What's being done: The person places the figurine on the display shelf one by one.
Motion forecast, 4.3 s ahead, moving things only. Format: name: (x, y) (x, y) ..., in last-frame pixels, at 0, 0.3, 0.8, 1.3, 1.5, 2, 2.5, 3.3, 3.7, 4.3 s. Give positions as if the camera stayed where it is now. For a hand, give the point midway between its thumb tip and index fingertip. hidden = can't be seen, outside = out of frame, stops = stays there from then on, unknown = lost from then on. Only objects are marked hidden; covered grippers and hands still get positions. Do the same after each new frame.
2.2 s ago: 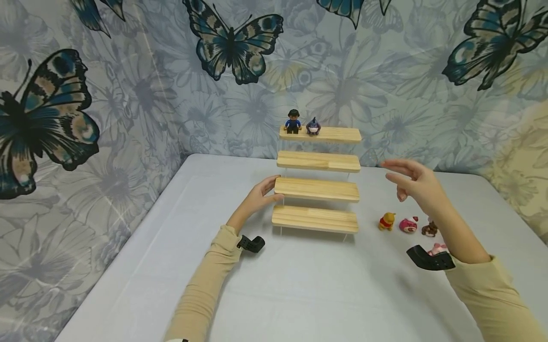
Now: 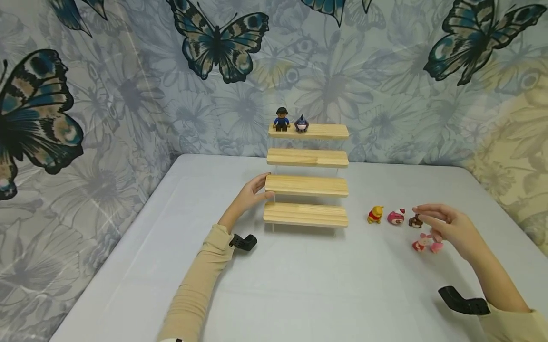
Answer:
Piglet figurine in red outfit: (421, 243) (421, 243) (421, 243) (421, 243) (421, 242) (420, 240) (422, 231) (409, 218) (411, 212) (401, 202)
right hand: (425, 214) (432, 225) (430, 236) (429, 239) (429, 239) (429, 239) (431, 228) (419, 214) (419, 207) (411, 195)

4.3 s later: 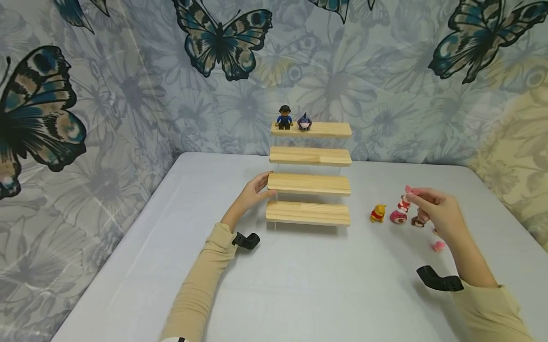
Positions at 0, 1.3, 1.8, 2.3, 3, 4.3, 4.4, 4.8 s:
Piglet figurine in red outfit: (405, 201) (381, 174) (363, 162) (348, 153) (338, 144) (323, 123) stops
right hand: (415, 194) (388, 167) (371, 155) (355, 146) (345, 137) (330, 114) stops

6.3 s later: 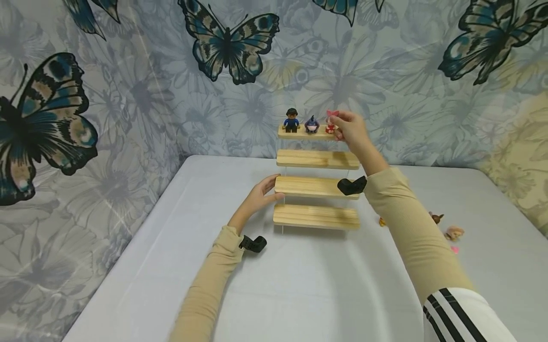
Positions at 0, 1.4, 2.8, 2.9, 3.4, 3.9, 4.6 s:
right hand: (337, 115) (401, 144) (455, 216) (456, 220) (469, 237) (467, 247) (466, 250)

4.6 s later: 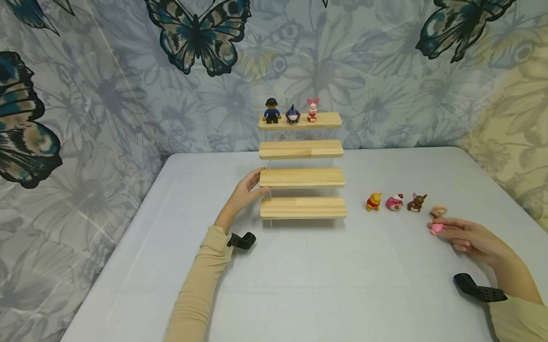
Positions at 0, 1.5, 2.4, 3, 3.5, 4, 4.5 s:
small round pink figurine: (437, 228) (424, 211) (386, 159) (351, 119) (334, 110) (329, 114) (329, 115)
right hand: (448, 228) (436, 210) (394, 159) (357, 116) (340, 105) stops

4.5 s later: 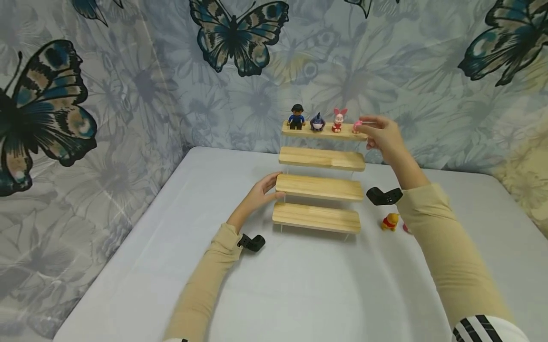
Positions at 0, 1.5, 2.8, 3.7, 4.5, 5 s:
yellow Winnie the Pooh figurine: (390, 222) (391, 223) (392, 205) (383, 194) (371, 183) (361, 176)
right hand: (367, 121) (399, 220) (402, 201) (398, 190) (388, 178) (375, 169)

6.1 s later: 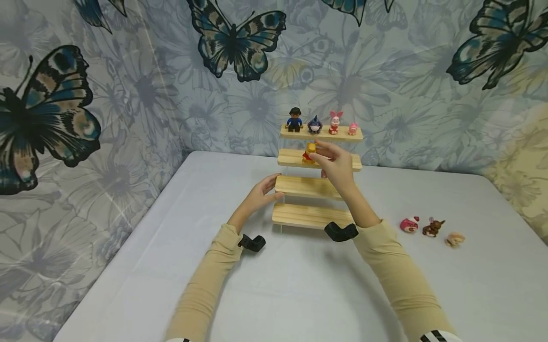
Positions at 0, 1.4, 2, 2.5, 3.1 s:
yellow Winnie the Pooh figurine: (309, 154) (289, 150) stops
right hand: (321, 146) (298, 142) (299, 143) (309, 149) (338, 156)

